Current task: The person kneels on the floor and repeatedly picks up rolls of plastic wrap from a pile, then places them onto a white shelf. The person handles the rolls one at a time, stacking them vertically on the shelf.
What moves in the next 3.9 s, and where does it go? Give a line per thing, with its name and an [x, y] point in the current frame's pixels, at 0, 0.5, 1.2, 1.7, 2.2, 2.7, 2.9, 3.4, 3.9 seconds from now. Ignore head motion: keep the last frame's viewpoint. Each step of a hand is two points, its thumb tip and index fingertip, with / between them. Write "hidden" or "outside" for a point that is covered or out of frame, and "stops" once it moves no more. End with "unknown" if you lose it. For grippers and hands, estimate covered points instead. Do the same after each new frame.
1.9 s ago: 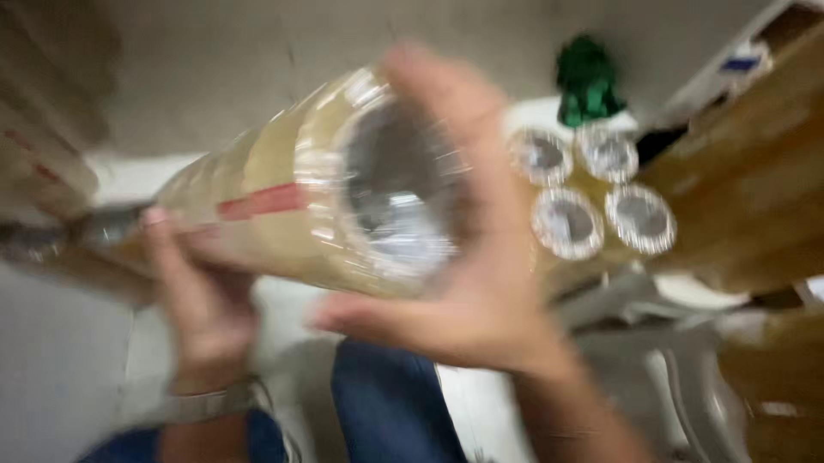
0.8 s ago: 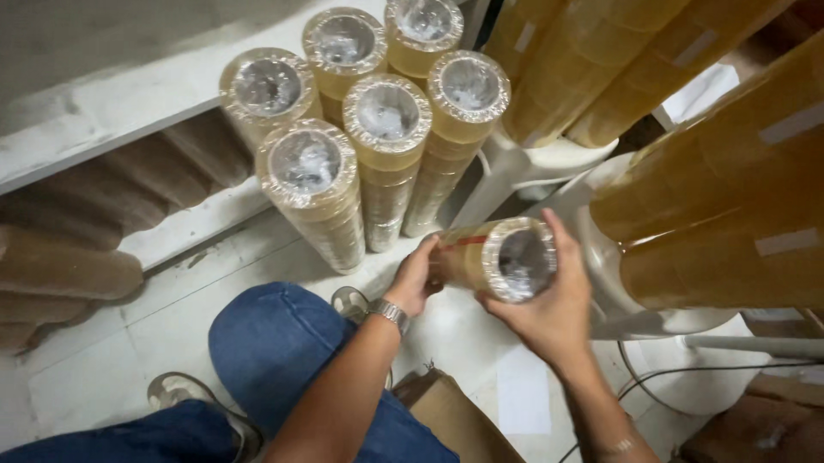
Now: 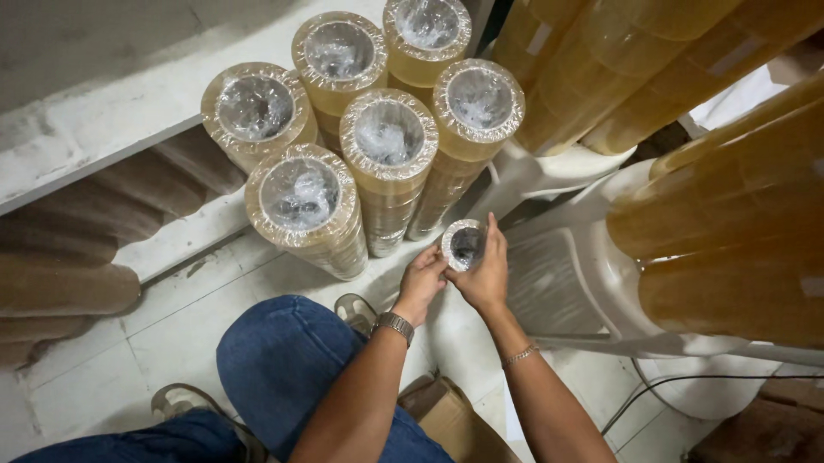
wrapped pack of clear tape rolls: [461, 247] [457, 237] [442, 251] [424, 263] stops
left hand: [448, 258]/[440, 245] [461, 259]/[441, 236] [484, 274]/[478, 251] [61, 327]/[52, 287] outside outside outside outside outside
right hand: [446, 270]/[491, 210] [453, 259]/[483, 205] [473, 265]/[477, 223] [264, 246]/[265, 227] outside unknown

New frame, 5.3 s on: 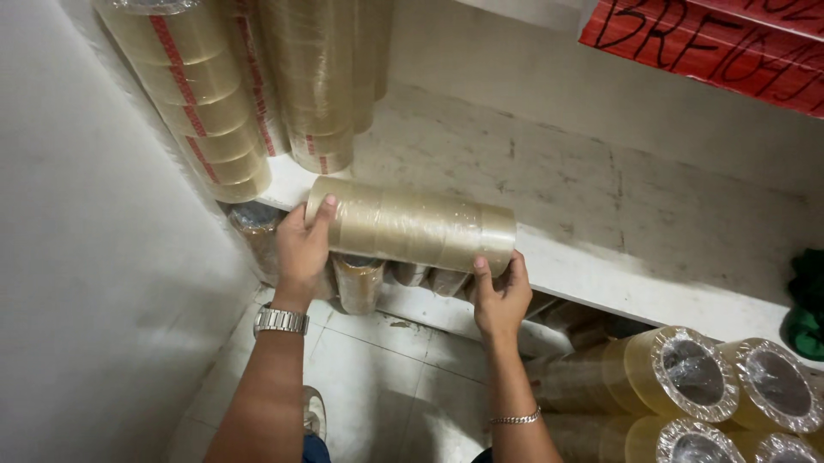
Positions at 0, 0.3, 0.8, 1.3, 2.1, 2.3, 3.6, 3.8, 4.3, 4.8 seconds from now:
wrapped pack of clear tape rolls: [412, 226] [410, 240] [409, 246] [528, 332] outside outside outside outside outside outside
left hand: [333, 196]/[335, 211] [322, 199]/[332, 223] [331, 205]/[332, 229] [366, 250]/[376, 250] outside outside outside outside outside outside
right hand: [479, 255]/[492, 246] [476, 252]/[489, 251] [474, 261]/[491, 243] [634, 433]/[712, 377] outside outside outside outside outside outside

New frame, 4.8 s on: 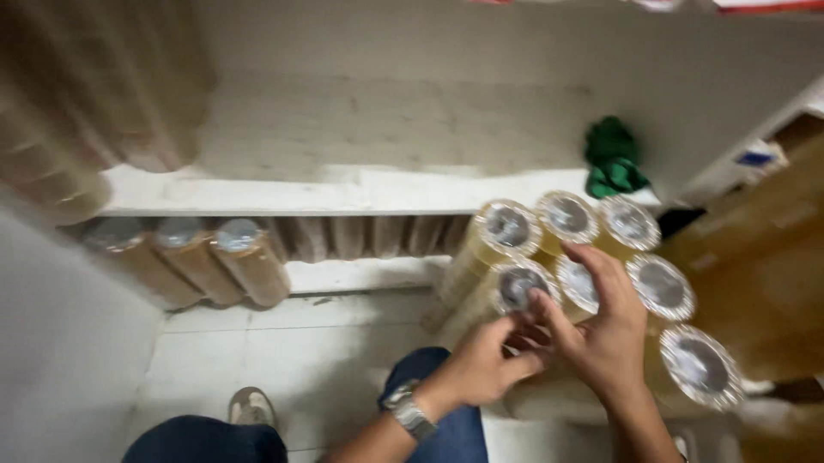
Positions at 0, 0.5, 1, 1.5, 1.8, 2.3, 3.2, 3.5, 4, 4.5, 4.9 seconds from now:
wrapped pack of clear tape rolls: [129, 84] [129, 84] [129, 84] [120, 79] [146, 79] [251, 121] [284, 140] [277, 146] [278, 176] [275, 188] [273, 196]
left hand: [549, 357]/[553, 334] [308, 231]/[312, 207] [181, 197]/[185, 185] [200, 195]/[204, 186] [209, 199]/[214, 191] [225, 202]/[227, 193] [224, 199]/[227, 194] [218, 199]/[221, 195] [174, 195]/[155, 196] [157, 190]/[113, 189] [160, 191]/[139, 196]
right hand: [538, 291]/[566, 247] [295, 213]/[295, 149] [144, 88]/outside [41, 37]/outside [109, 62]/[100, 16] [269, 130]/[289, 105] [310, 128]/[329, 97] [316, 143]/[307, 119] [308, 173]/[341, 147] [322, 204]/[341, 186] [316, 209]/[337, 197]

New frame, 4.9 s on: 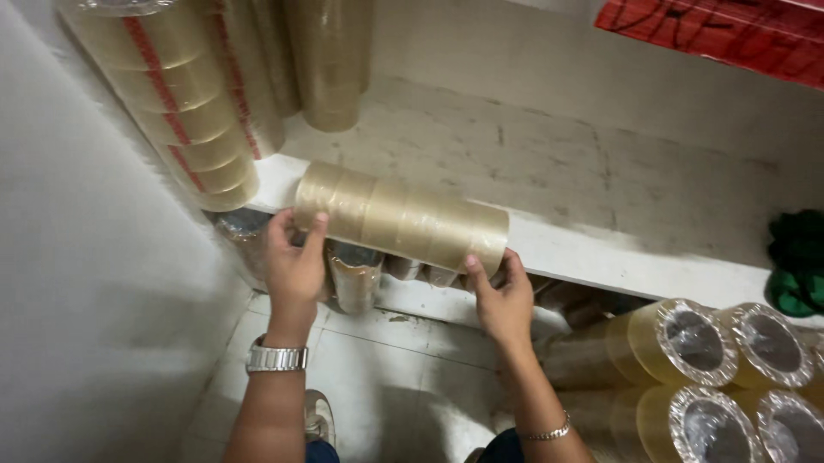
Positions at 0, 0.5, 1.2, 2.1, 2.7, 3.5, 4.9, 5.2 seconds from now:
wrapped pack of clear tape rolls: [402, 219] [413, 244] outside outside outside outside hidden hidden
left hand: [324, 215]/[298, 211] [320, 215]/[300, 223] outside outside outside outside [361, 265]/[350, 242] [293, 253]/[278, 231]
right hand: [464, 260]/[483, 247] [483, 294]/[504, 276] outside outside outside outside [409, 285]/[429, 217] [358, 154]/[364, 65]

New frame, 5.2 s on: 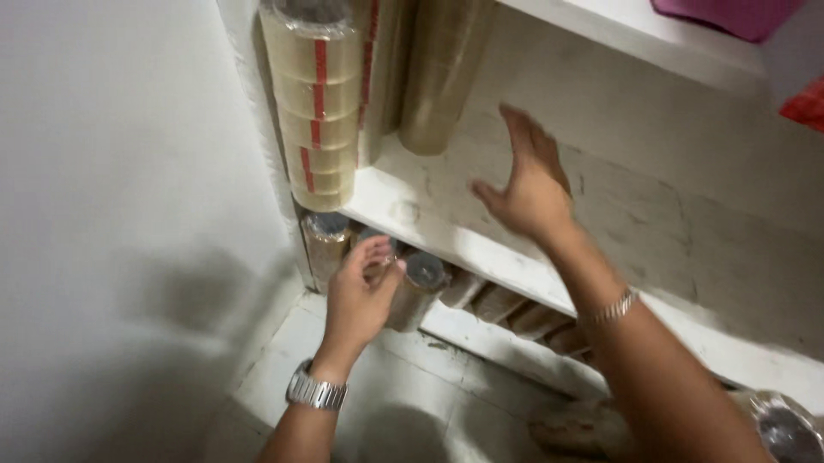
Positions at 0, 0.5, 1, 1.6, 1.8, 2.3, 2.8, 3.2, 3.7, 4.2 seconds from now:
wrapped pack of clear tape rolls: [440, 75] [424, 72] [444, 97] [448, 197] [450, 195] [475, 194] [515, 185] [512, 195] [498, 228] [504, 251]
left hand: [403, 263]/[388, 240] [401, 260]/[390, 238] [413, 264]/[400, 242] [418, 263]/[405, 243] [421, 262]/[407, 242] [429, 266]/[415, 246] [431, 264]/[417, 243] [429, 264]/[417, 243] [430, 261]/[398, 230] [447, 266]/[402, 226]
right hand: [478, 183]/[506, 106] [424, 50]/outside [443, 115]/[457, 84] [455, 278]/[451, 276] [437, 286]/[458, 280] [465, 259]/[539, 226] [484, 204]/[549, 173] [488, 222]/[538, 177] [491, 276]/[519, 212] [495, 313]/[503, 272]

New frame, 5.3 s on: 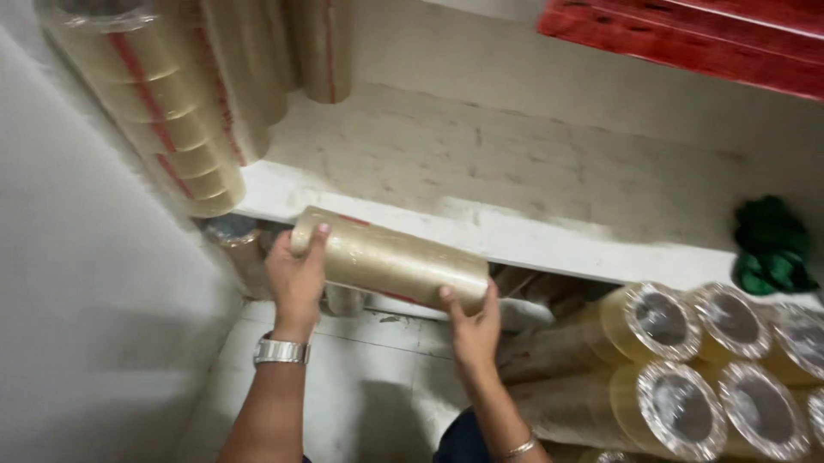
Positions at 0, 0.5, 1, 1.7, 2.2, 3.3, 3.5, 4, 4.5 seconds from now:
wrapped pack of clear tape rolls: [390, 261] [591, 379] outside outside outside outside outside outside outside
left hand: [322, 226]/[319, 236] [412, 338]/[406, 269] outside outside outside outside outside outside outside
right hand: [448, 289]/[471, 270] outside/[816, 459] outside outside outside outside outside outside outside

